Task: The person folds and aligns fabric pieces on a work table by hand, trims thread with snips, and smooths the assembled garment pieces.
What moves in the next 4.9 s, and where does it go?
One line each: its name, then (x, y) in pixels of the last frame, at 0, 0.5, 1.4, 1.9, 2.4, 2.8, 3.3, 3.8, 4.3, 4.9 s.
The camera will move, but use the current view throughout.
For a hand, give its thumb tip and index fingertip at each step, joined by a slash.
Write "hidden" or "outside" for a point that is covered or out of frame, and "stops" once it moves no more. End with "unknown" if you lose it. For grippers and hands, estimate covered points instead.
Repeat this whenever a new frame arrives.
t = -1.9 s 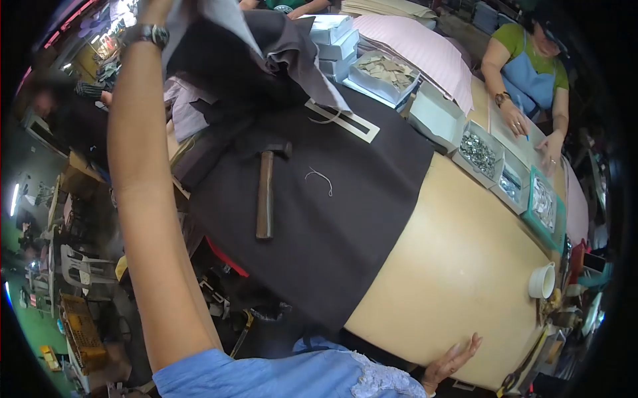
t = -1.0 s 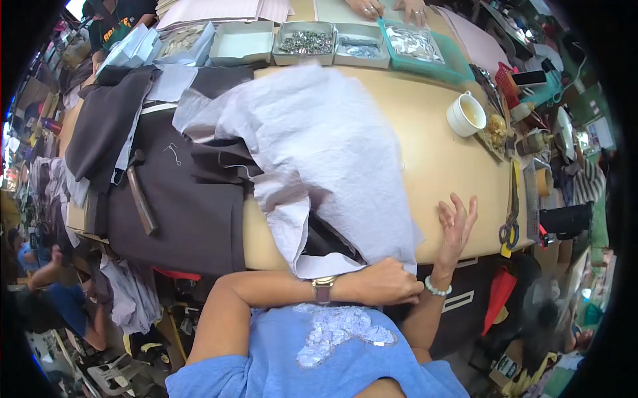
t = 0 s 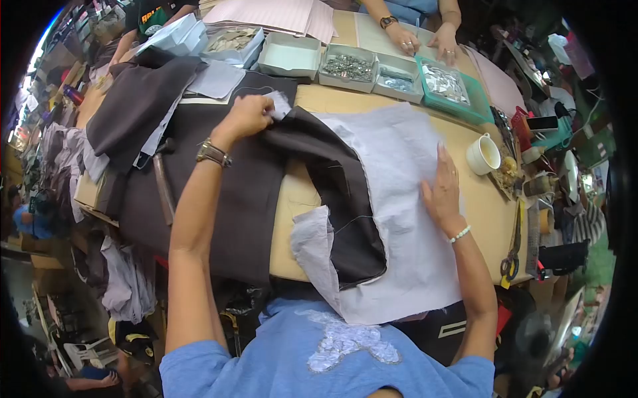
dark brown garment piece with lavender lining: (359, 199) (374, 175) (432, 231) (448, 239) (376, 72) (357, 118) (360, 122) (374, 128) (375, 137) (365, 137)
left hand: (273, 117)/(271, 107) outside (494, 136)/(480, 105) (490, 199)/(493, 165) (438, 5)/outside (383, 170)/(413, 141) (410, 151)/(407, 144) (435, 143)/(441, 152) (424, 185)/(419, 178) (417, 175)/(420, 170)
right hand: (424, 174)/(442, 142) (415, 33)/outside (587, 140)/(586, 140) unknown

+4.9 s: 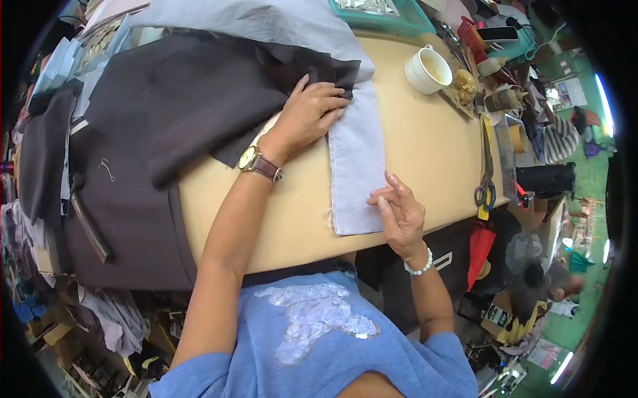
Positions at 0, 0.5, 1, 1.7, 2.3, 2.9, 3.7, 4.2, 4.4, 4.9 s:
dark brown garment piece with lavender lining: (259, 85) (260, 87) (255, 89) (272, 69) (246, 79) (247, 90) stops
small black thread snips: hidden hidden hidden hidden hidden (459, 219) (348, 247) (339, 241) (338, 240) hidden
left hand: (340, 112)/(344, 104) (339, 112)/(344, 105) (340, 112)/(345, 103) (339, 113)/(346, 101) (339, 115)/(346, 102) (327, 254)/(322, 232) (315, 242)/(310, 238) unknown
right hand: (377, 204)/(385, 173) (386, 272)/(380, 256) (375, 282)/(370, 262) (436, 233)/(441, 216) (516, 157)/(515, 159) (464, 231)/(449, 197) (352, 252)/(354, 220) (346, 245)/(340, 217) (344, 243)/(340, 216) (464, 172)/(496, 162)

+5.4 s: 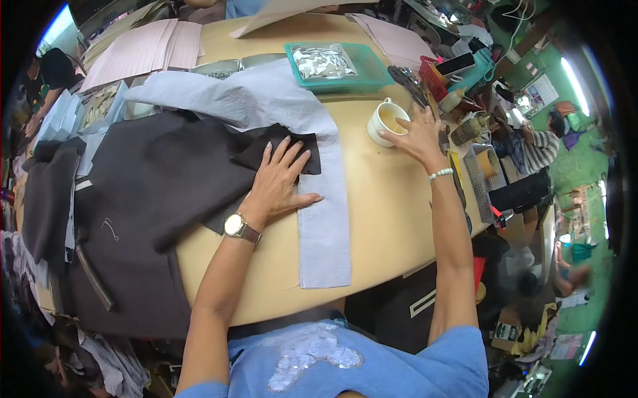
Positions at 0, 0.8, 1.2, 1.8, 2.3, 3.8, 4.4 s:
dark brown garment piece with lavender lining: (239, 149) (234, 154) (232, 153) (228, 153) (227, 154) (230, 162) (230, 158)
left hand: (317, 197)/(306, 153) (310, 179)/(302, 151) (300, 167)/(294, 162) (290, 165)/(287, 161) stops
right hand: (381, 136)/(400, 122) (371, 165)/(361, 137) (323, 197)/(328, 167) (319, 199)/(304, 174) (317, 200)/(299, 180) (318, 270)/(300, 257) (323, 221)/(301, 202)

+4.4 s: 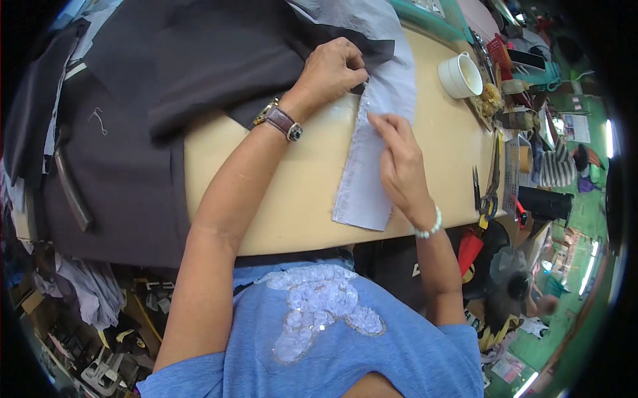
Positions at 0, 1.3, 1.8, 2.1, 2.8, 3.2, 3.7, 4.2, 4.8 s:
dark brown garment piece with lavender lining: (274, 50) (281, 44) (298, 64) (299, 72) (345, 7) (346, 9) (380, 24) (368, 7) (354, 57)
left hand: (361, 74)/(355, 70) (393, 34)/(375, 8) (149, 31)/(112, 22) (172, 77)/(147, 66) outside (229, 49)/(197, 15) outside (237, 6)/outside (219, 64)/(266, 59)
right hand: (389, 148)/(372, 117) (399, 146)/(430, 118) (445, 126)/(471, 99) (406, 120)/(458, 85) unknown

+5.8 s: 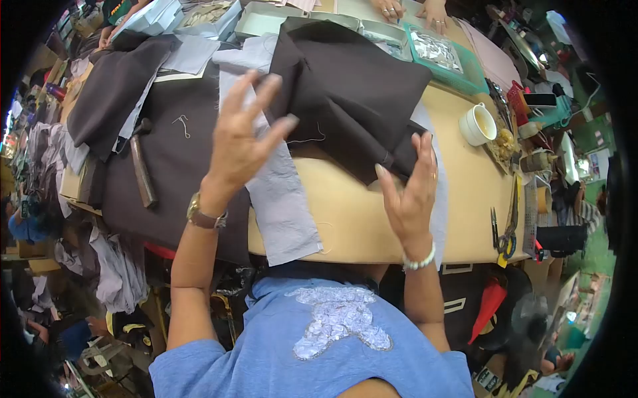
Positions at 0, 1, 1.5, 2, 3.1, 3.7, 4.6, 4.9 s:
dark brown garment piece with lavender lining: (334, 114) (373, 94) (373, 100) (362, 106) (356, 101) (361, 91) (365, 96) (368, 90)
left hand: (286, 125)/(266, 73) (365, 57)/(364, 71) (376, 117)/(383, 87) (337, 75)/(334, 67) (355, 229)/(353, 200) (332, 179)/(335, 173) (331, 165)/(349, 119) (327, 165)/(345, 120)
right hand: (375, 173)/(424, 133) (457, 131)/(475, 114) (447, 192)/(472, 177) (454, 203)/(484, 184) (392, 95)/(411, 60) (347, 132)/(340, 86) (342, 220)/(350, 185) (448, 147)/(464, 128)

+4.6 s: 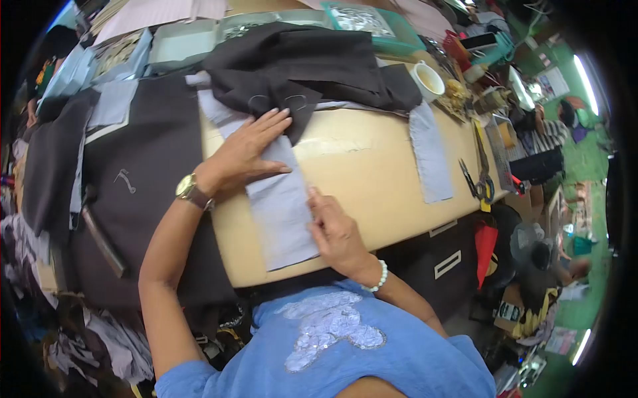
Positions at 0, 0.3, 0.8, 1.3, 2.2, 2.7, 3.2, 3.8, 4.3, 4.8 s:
dark brown garment piece with lavender lining: (299, 90) (300, 82) (292, 82) (274, 91) (278, 89) (274, 90) (276, 91) (273, 89) (272, 89) hidden
left hand: (284, 172)/(288, 118) (280, 173)/(284, 121) (275, 182)/(280, 110) (274, 179)/(273, 112) (262, 180)/(267, 108) (262, 184)/(277, 128) (262, 184)/(274, 120) stops
right hand: (314, 225)/(311, 188) (401, 116)/(412, 92) (418, 91)/(432, 84) (439, 99)/(424, 89) (303, 139)/(286, 99) (299, 125)/(299, 72) (303, 152)/(271, 137) (299, 154)/(270, 138) (299, 163)/(272, 150) (299, 164)/(272, 150)

